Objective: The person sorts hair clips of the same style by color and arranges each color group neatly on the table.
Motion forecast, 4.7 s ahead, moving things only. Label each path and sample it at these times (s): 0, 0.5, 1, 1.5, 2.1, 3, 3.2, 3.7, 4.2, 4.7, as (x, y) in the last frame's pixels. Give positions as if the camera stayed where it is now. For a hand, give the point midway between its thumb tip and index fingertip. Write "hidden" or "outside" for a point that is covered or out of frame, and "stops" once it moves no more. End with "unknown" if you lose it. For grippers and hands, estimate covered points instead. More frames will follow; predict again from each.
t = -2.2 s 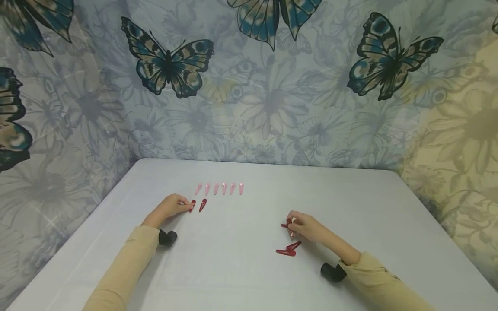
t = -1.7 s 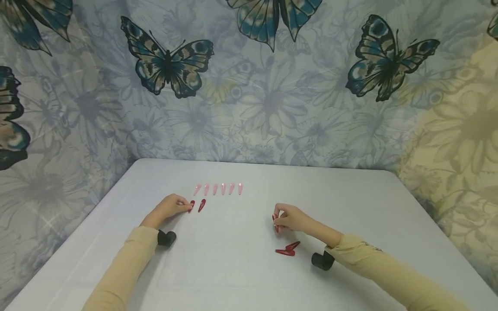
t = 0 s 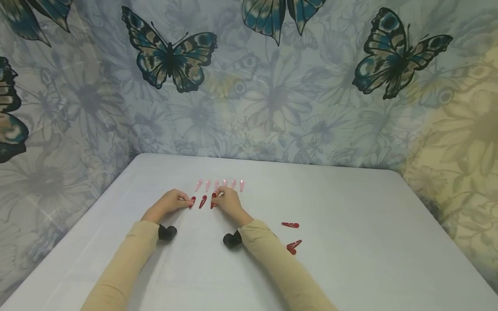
right hand: (220, 201) (220, 202) (222, 201) (221, 201) (241, 190) (296, 213) (299, 218) (302, 228) (303, 225) (299, 219)

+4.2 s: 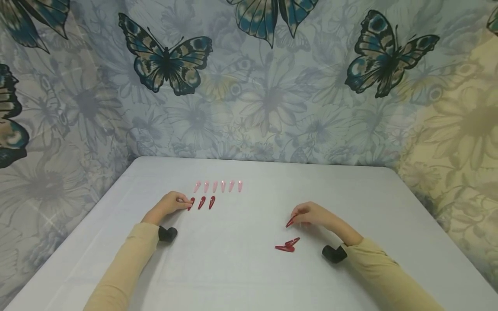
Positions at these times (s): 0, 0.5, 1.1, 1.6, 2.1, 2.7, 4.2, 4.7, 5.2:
red snap hair clip: (292, 220) (290, 217) (283, 213) (256, 206) (232, 203) (222, 202) stops
right hand: (299, 222) (296, 217) (287, 213) (262, 206) (238, 202) (228, 200) (230, 197) (242, 189) (271, 207)

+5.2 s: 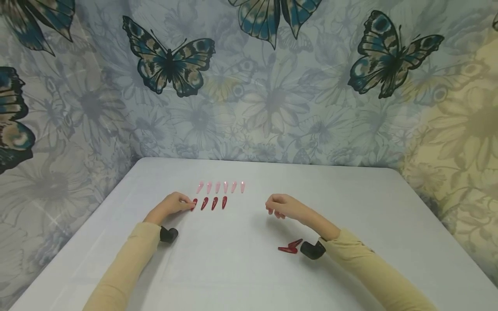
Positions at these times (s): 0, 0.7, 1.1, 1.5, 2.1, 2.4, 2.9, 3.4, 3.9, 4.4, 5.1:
red snap hair clip: (288, 250) (288, 250) (288, 250) (286, 249) (287, 254) (289, 251) (291, 232) (282, 214) (257, 203) (241, 204) (235, 201)
right hand: (274, 208) (304, 254) (301, 257) (298, 253) (297, 256) (299, 250) (297, 229) (286, 212) (265, 203) (249, 201) (242, 199)

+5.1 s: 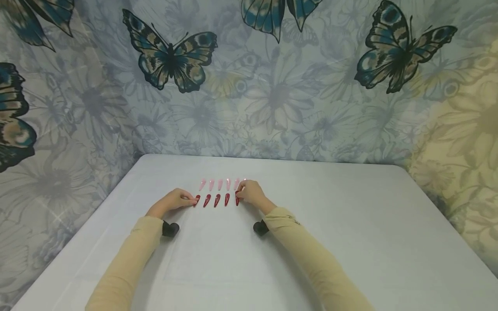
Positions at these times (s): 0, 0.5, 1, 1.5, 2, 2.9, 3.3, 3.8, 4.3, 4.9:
red snap hair clip: (294, 243) (294, 243) (294, 243) (294, 243) (294, 243) (293, 241) (294, 236) (283, 221) (257, 200) (247, 199)
right hand: (245, 197) (245, 198) (250, 196) (274, 198) (302, 224) (303, 243) (300, 237) (288, 221) (263, 199) (255, 196)

